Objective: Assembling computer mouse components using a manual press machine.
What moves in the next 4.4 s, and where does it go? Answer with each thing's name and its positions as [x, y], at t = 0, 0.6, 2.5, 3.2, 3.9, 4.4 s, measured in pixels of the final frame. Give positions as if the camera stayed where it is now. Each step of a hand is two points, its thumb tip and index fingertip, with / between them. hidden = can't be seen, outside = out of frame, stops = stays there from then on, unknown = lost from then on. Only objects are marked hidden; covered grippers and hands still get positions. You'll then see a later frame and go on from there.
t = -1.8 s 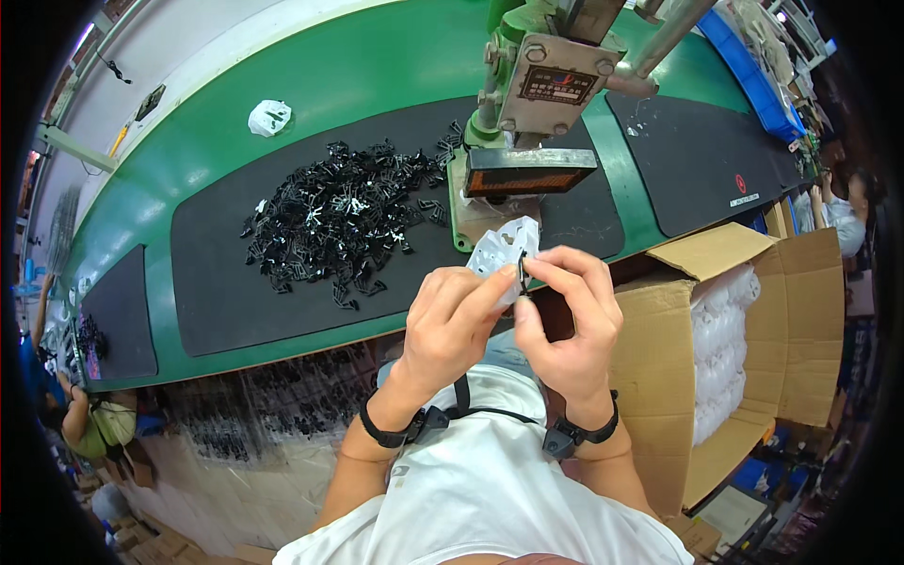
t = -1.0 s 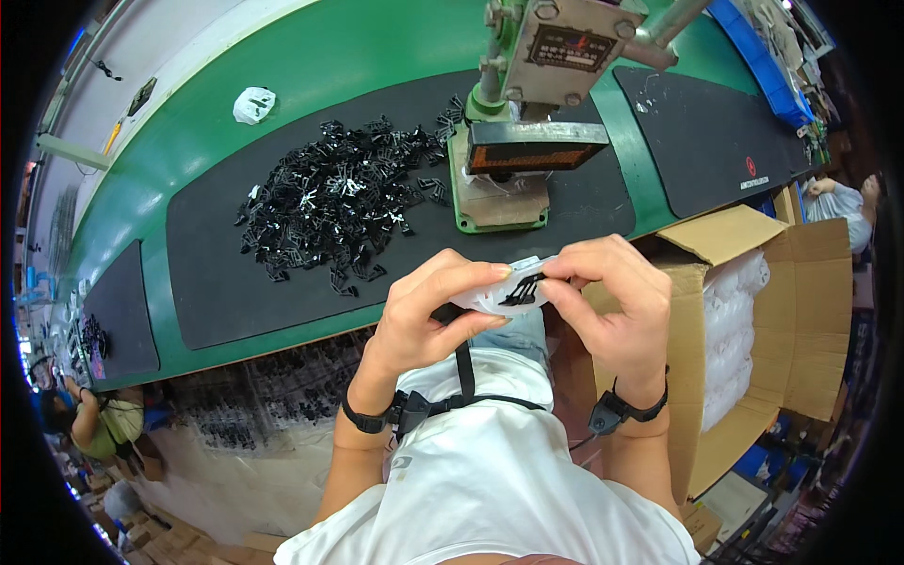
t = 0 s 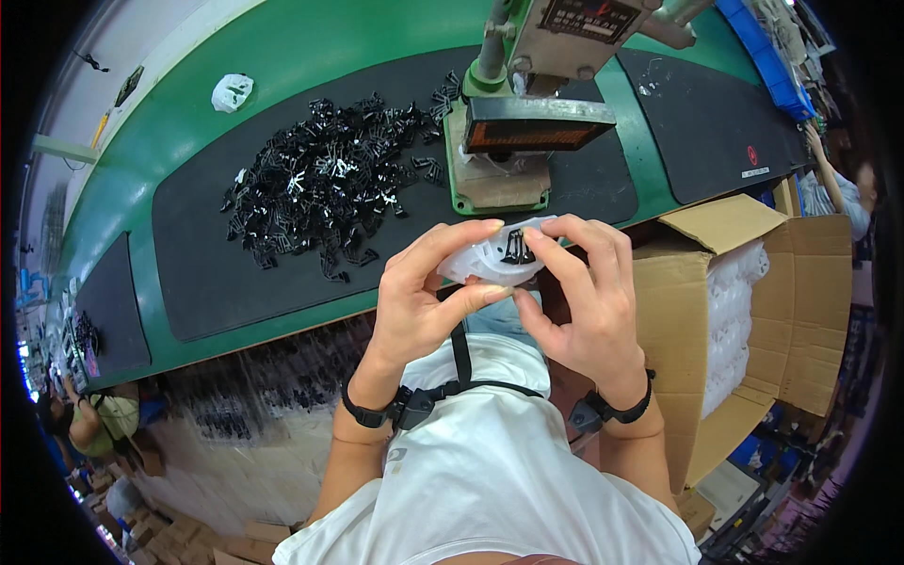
white plastic mouse shell: [497, 254] [521, 163] [531, 128] [535, 131] [533, 136] [518, 140]
black pronged plastic insert: [517, 249] [525, 153] [524, 117] [528, 122] [526, 125] [520, 136]
press lever with red knob: [692, 7] [692, 7] hidden [754, 177] [698, 185] hidden
left hand: [504, 291]/[490, 222] [511, 189]/[483, 126] [511, 133]/[496, 93] [517, 141]/[505, 98] [519, 147]/[505, 102] [511, 157]/[500, 114]
right hand: [537, 287]/[534, 235] [530, 201]/[552, 141] unknown

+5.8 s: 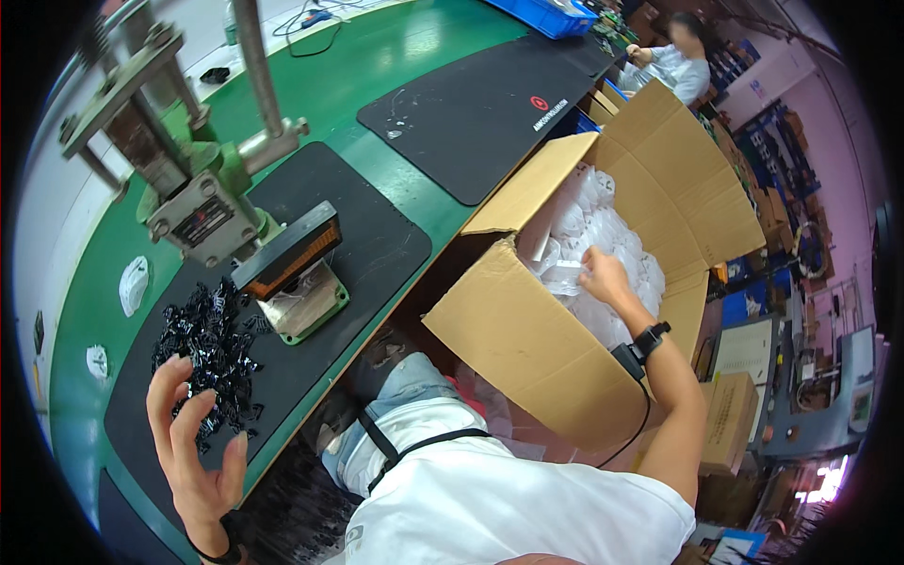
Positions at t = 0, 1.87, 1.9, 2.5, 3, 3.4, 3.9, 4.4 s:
white plastic mouse shell: [564, 277] [267, 427] [266, 423] [261, 392] [277, 410] [271, 407] [280, 394] [316, 354]
black pronged plastic insert: hidden [256, 356] [256, 359] [297, 380] [284, 408] [284, 403] [292, 388] hidden
left hand: [233, 438]/[202, 397] [263, 446]/[238, 398] [261, 442]/[235, 397] [273, 406]/[239, 379] [314, 417]/[258, 403] [308, 413]/[261, 401] [288, 389]/[266, 389] [335, 369]/[300, 345]
right hand: [579, 278]/[585, 260] [262, 361]/[259, 341] [261, 364]/[260, 343] [309, 383]/[296, 364] [303, 399]/[289, 388] [307, 394]/[283, 382] [324, 391]/[290, 377] [347, 353]/[334, 320]

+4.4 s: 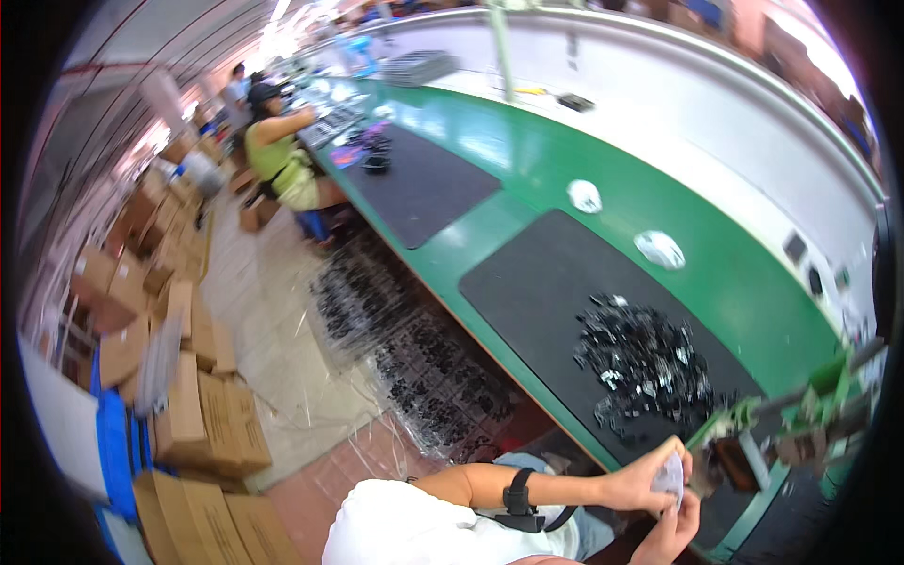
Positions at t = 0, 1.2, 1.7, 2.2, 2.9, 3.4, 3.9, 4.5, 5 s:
press lever with red knob: hidden hidden hidden hidden hidden hidden hidden [783, 526] [769, 515]
white plastic mouse shell: [670, 477] [687, 502] [723, 479] [725, 459] [736, 442] [738, 440] [736, 444] [739, 442] [743, 440]
black pronged plastic insert: hidden hidden [725, 477] [727, 460] [738, 438] stops
left hand: [670, 500]/[683, 468] [667, 513]/[704, 484] [704, 493]/[735, 453] [705, 472]/[734, 425] [720, 454]/[739, 413] [724, 452]/[740, 412] [722, 457]/[739, 416] stops
right hand: [670, 502]/[680, 481] [695, 508]/[700, 496] [726, 488]/[739, 471] [713, 489]/[745, 463] [733, 468]/[756, 450] unknown

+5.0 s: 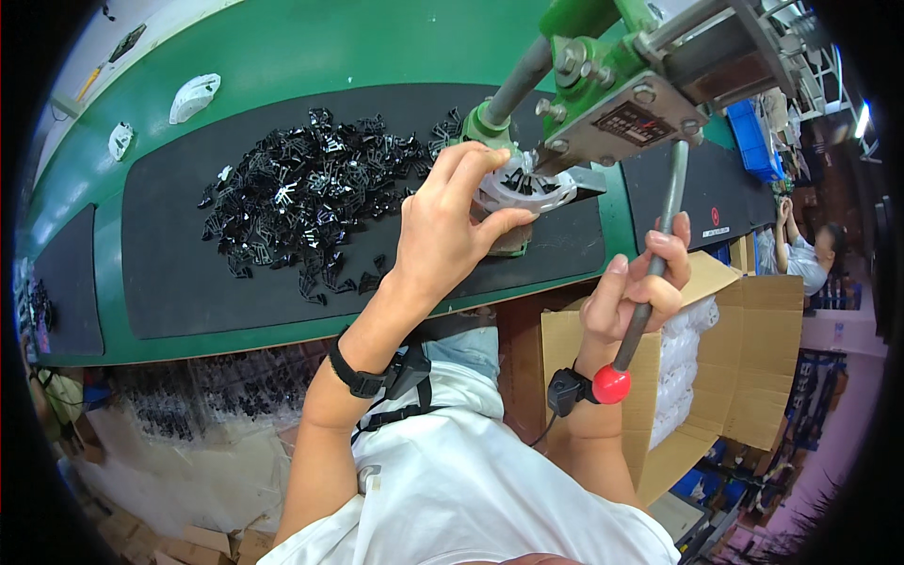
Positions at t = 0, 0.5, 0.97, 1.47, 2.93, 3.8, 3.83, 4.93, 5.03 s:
press lever with red knob: [660, 254] [779, 140] [780, 80] stops
white plastic mouse shell: [524, 185] [508, 202] [383, 79] [326, 48] [270, 66] stops
black pronged plastic insert: [525, 178] [500, 193] hidden hidden hidden hidden hidden hidden hidden
left hand: [520, 216]/[500, 157] [505, 225]/[477, 177] [393, 95]/[388, 91] [356, 26]/[322, 22] [284, 247]/[271, 231] [393, 343]/[392, 323] [401, 341]/[399, 321] [439, 340]/[436, 319] [467, 352]/[471, 318]
right hand: [623, 257]/[642, 286] [704, 172]/[755, 109] [624, 264]/[627, 255] [574, 300]/[571, 291] [438, 319]/[432, 310] [603, 299]/[611, 286] [584, 274]/[591, 261] [393, 265]/[377, 243] [411, 275]/[395, 251]

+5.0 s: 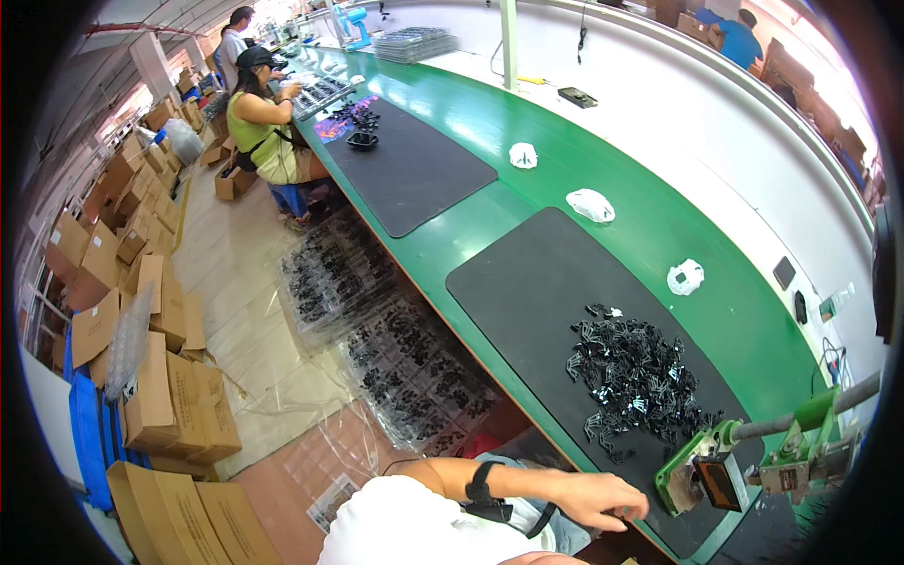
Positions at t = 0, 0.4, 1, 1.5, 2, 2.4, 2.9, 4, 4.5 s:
white plastic mouse shell: hidden [604, 491] [554, 503] [530, 550] [568, 485] [582, 469] [593, 486] [620, 479] [627, 485]
black pronged plastic insert: hidden hidden [626, 451] [626, 451] [616, 457] [651, 495] [628, 504] [638, 489] [650, 497]
left hand: [615, 530]/[634, 517] [602, 488]/[621, 460] [525, 485]/[587, 476] [507, 548]/[575, 525] [519, 490]/[576, 450] [564, 483]/[586, 449] [574, 493]/[599, 472] [593, 491]/[621, 469] [632, 503]/[642, 477]
right hand: [636, 468]/[643, 448] [594, 503]/[623, 468] [553, 515]/[579, 467] [588, 530]/[601, 494] [617, 469]/[621, 455] [643, 505]/[650, 488] [619, 512]/[633, 511] [626, 504]/[647, 493] [616, 498]/[651, 487]

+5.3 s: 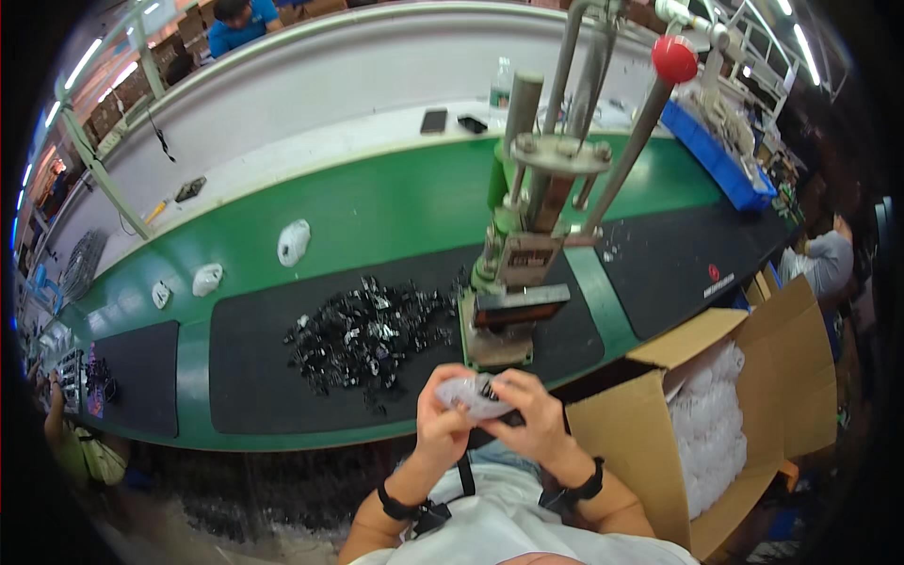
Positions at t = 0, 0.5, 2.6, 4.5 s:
press lever with red knob: [633, 148] [633, 148] [639, 314] hidden
white plastic mouse shell: [473, 395] [500, 328] [511, 309] [471, 315]
black pronged plastic insert: [487, 390] [500, 320] [508, 305] hidden
left hand: [465, 424]/[464, 376] [495, 351]/[480, 308] [514, 325]/[490, 294] [467, 329]/[442, 298]
right hand: [480, 419]/[497, 381] [526, 345]/[512, 310] [630, 340]/[656, 323] unknown

